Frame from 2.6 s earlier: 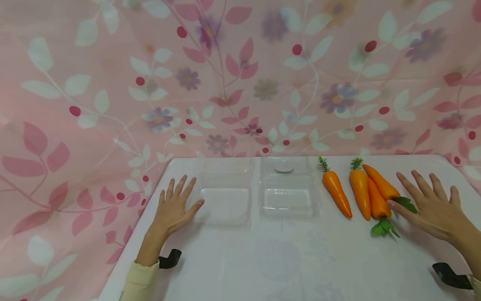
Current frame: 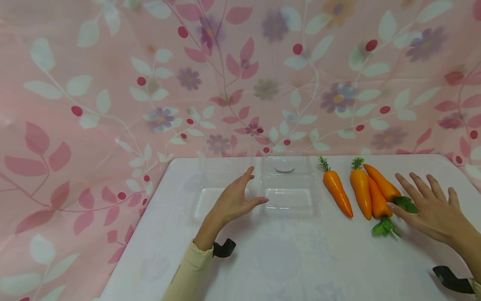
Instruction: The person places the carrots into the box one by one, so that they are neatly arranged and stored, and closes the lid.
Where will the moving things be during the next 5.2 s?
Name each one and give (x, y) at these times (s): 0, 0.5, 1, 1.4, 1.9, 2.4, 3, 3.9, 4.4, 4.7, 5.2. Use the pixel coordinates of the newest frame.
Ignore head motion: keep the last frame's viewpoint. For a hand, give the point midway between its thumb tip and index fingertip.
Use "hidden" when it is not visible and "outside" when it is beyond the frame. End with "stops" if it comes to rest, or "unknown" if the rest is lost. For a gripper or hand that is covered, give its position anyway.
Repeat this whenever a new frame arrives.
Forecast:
clear plastic box with hinged lid: (289, 191) (289, 191) (289, 191) (290, 190) (293, 189) (297, 189) stops
left hand: (259, 184) (261, 181) (266, 186) (270, 191) (274, 194) (278, 195) (282, 194) (284, 196) stops

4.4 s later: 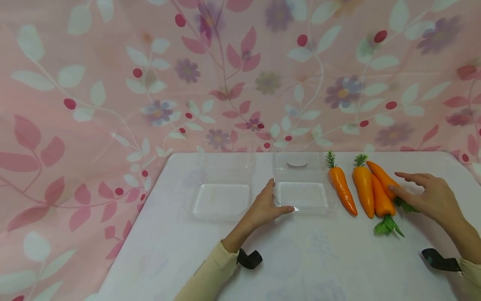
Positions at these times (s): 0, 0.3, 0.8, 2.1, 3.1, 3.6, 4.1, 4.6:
orange carrot with broad leaves: (387, 182) (387, 182) (391, 184) (408, 185) (411, 188) (411, 188) (416, 192) hidden
right hand: (395, 184) (395, 187) (401, 188) (423, 191) (434, 192) stops

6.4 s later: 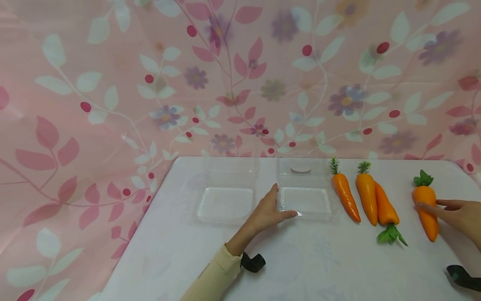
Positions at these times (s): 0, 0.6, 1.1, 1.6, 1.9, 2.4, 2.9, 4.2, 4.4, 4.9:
orange carrot with broad leaves: hidden hidden (413, 200) (389, 195) (371, 193) (343, 187) (323, 189) (303, 200) stops

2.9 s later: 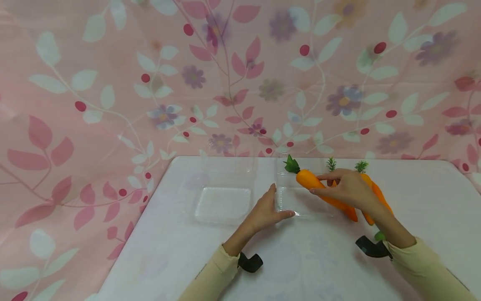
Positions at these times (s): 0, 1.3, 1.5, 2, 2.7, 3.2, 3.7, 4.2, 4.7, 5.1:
orange carrot with broad leaves: (320, 189) (301, 200) (301, 200) (299, 202) (301, 198) stops
right hand: (314, 187) (297, 200) (296, 201) (295, 204) (299, 198) (308, 194) (322, 191) (339, 191) (356, 193) (368, 197)

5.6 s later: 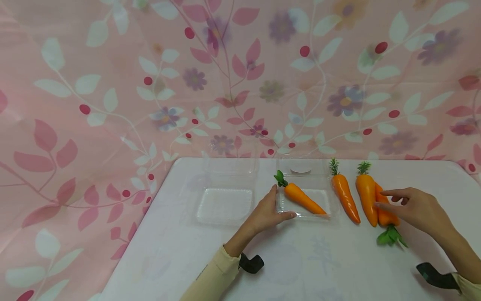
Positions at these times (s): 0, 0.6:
right hand: (380, 203) (390, 207)

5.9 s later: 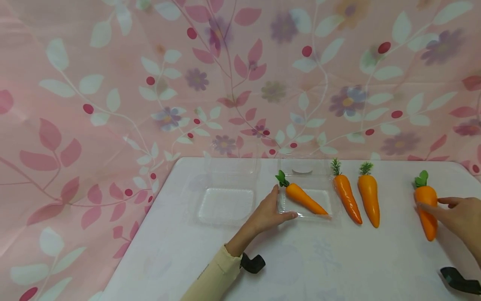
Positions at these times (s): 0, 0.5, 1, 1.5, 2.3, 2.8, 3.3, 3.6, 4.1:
orange carrot with broad leaves: (428, 211) (425, 208) (421, 205) (395, 192) (349, 184) (327, 181) (314, 184) (310, 184) (309, 191)

